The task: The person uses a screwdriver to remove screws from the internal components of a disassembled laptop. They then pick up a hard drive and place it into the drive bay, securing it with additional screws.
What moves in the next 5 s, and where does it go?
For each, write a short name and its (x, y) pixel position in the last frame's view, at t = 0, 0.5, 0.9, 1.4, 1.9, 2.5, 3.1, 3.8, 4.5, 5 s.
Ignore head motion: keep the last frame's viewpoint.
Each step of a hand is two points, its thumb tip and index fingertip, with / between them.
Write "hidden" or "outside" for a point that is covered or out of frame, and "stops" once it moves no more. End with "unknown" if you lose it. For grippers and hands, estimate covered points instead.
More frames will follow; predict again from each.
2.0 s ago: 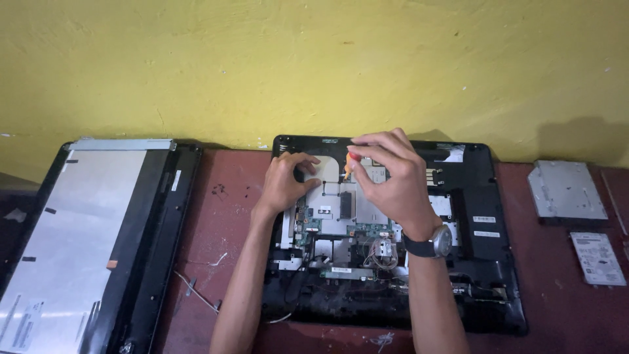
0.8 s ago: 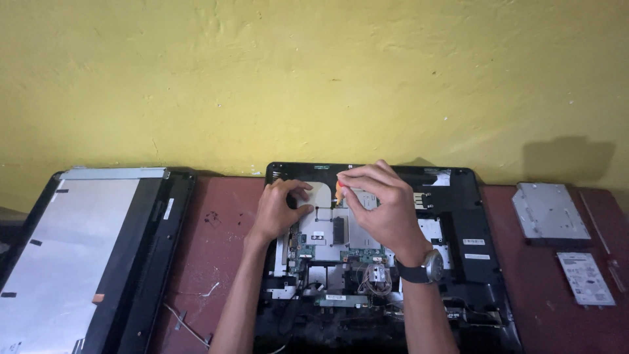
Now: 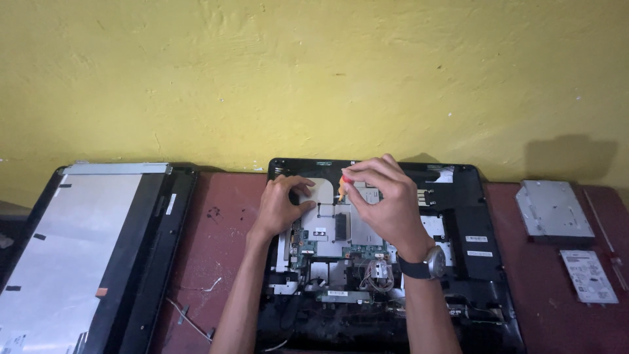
right hand: (343, 183)/(340, 175) (344, 182)/(341, 174) (345, 183)/(340, 172) (341, 184)/(337, 175) (341, 183)/(338, 173) (350, 183)/(348, 172) (345, 181)/(343, 171) (353, 177)/(353, 166) (347, 182)/(347, 171) (347, 182)/(345, 170)

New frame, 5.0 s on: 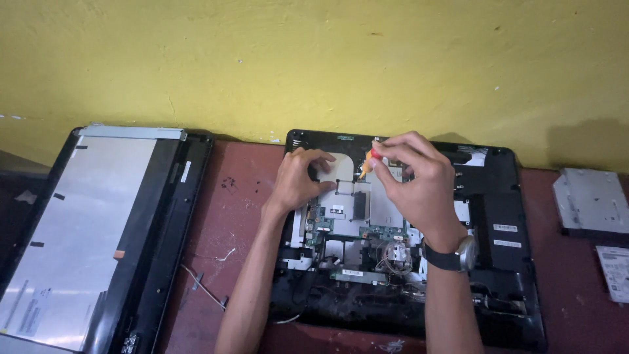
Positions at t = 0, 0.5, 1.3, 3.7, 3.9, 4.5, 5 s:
orange screwdriver with red cap: (369, 162) (370, 160) outside (546, 241) (551, 247) (557, 221) (562, 180)
opened black laptop chassis: (402, 236) (402, 236) (402, 236) (402, 236) (402, 236) (402, 236) (388, 231)
left hand: (331, 187)/(334, 163) (331, 189)/(333, 163) (337, 193)/(335, 171) outside outside (407, 340)/(412, 335) (405, 343)/(408, 338)
right hand: (372, 160)/(371, 147) (371, 160)/(372, 147) (585, 222)/(623, 243) (534, 252)/(547, 237) (534, 252)/(543, 239) (530, 229)/(538, 215) (612, 227)/(620, 218)

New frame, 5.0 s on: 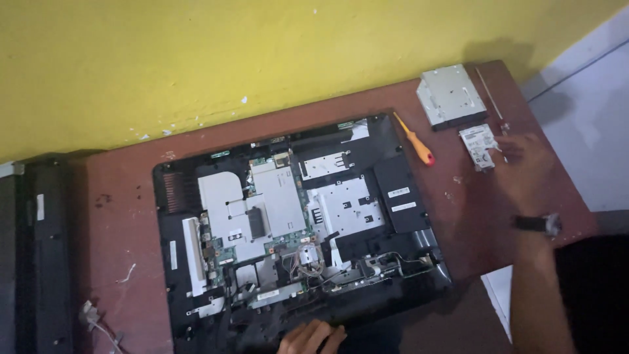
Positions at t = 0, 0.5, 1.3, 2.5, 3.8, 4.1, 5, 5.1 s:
hard drive with white label: (480, 147) (480, 147) (480, 147) (485, 149) (354, 169) (336, 157) (330, 164) (333, 163)
left hand: (346, 335)/(347, 329) (343, 350)/(349, 341) (333, 317)/(336, 301) (271, 305)/(278, 311) (246, 264)/(259, 281) (243, 169)/(245, 175) (277, 134)/(278, 138) (279, 134)/(280, 140)
right hand: (492, 153)/(495, 143) (499, 149)/(490, 144) (338, 336)/(335, 336) (477, 160)/(498, 136) (363, 195)/(344, 170) (344, 181)/(330, 164) (354, 169)/(336, 159) (354, 158)/(348, 143)

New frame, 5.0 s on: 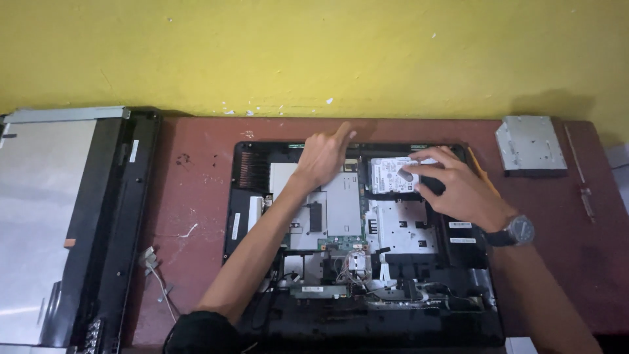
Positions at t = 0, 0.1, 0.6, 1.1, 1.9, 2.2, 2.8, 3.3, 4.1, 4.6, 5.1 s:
right hand: (419, 185)/(404, 172) (421, 175)/(418, 160) (414, 170)/(418, 162) (415, 171)/(419, 165) (414, 169)/(418, 161) (415, 169)/(420, 158) (410, 183)/(415, 163) (404, 176)/(412, 162) (420, 181)/(413, 163) (413, 189)/(407, 166) (411, 193)/(406, 174)

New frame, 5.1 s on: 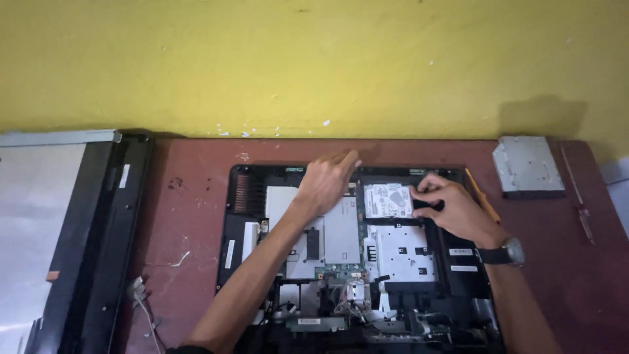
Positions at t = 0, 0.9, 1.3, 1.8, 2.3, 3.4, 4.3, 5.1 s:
orange screwdriver with red cap: (484, 200) (496, 212) (554, 220) (499, 219) (493, 226) (482, 240) (468, 211) (467, 224)
left hand: (357, 162)/(357, 165) (386, 198)/(396, 201) (393, 202)/(399, 197) (397, 239)/(397, 239) (395, 239)/(396, 239) (392, 234)/(390, 233) (387, 227)/(384, 226) (387, 224)/(386, 224)
right hand: (412, 217)/(406, 197) (500, 228)/(501, 206) (565, 229)/(566, 217) (492, 215)/(501, 199) (476, 222)/(493, 199) (433, 235)/(454, 201) (440, 212)/(460, 177) (432, 225)/(456, 192)

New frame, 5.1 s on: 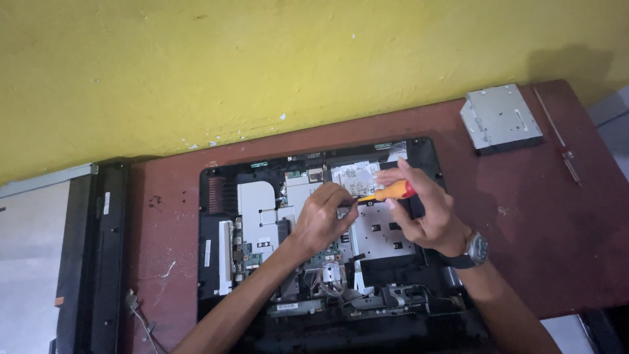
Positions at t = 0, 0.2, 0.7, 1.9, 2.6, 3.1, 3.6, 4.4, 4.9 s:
orange screwdriver with red cap: (390, 192) (385, 193) (396, 176) (414, 152) (401, 149) (396, 147) stops
left hand: (356, 203)/(354, 202) (354, 201)/(352, 201) (356, 202)/(354, 196) (369, 173)/(364, 139) stops
right hand: (384, 197)/(395, 160) (378, 199)/(393, 171) (387, 187)/(406, 150) (409, 157)/(430, 125) (398, 156)/(406, 121) (396, 151)/(402, 126) (395, 153)/(399, 132) (394, 154)/(400, 135) (394, 157)/(404, 139)

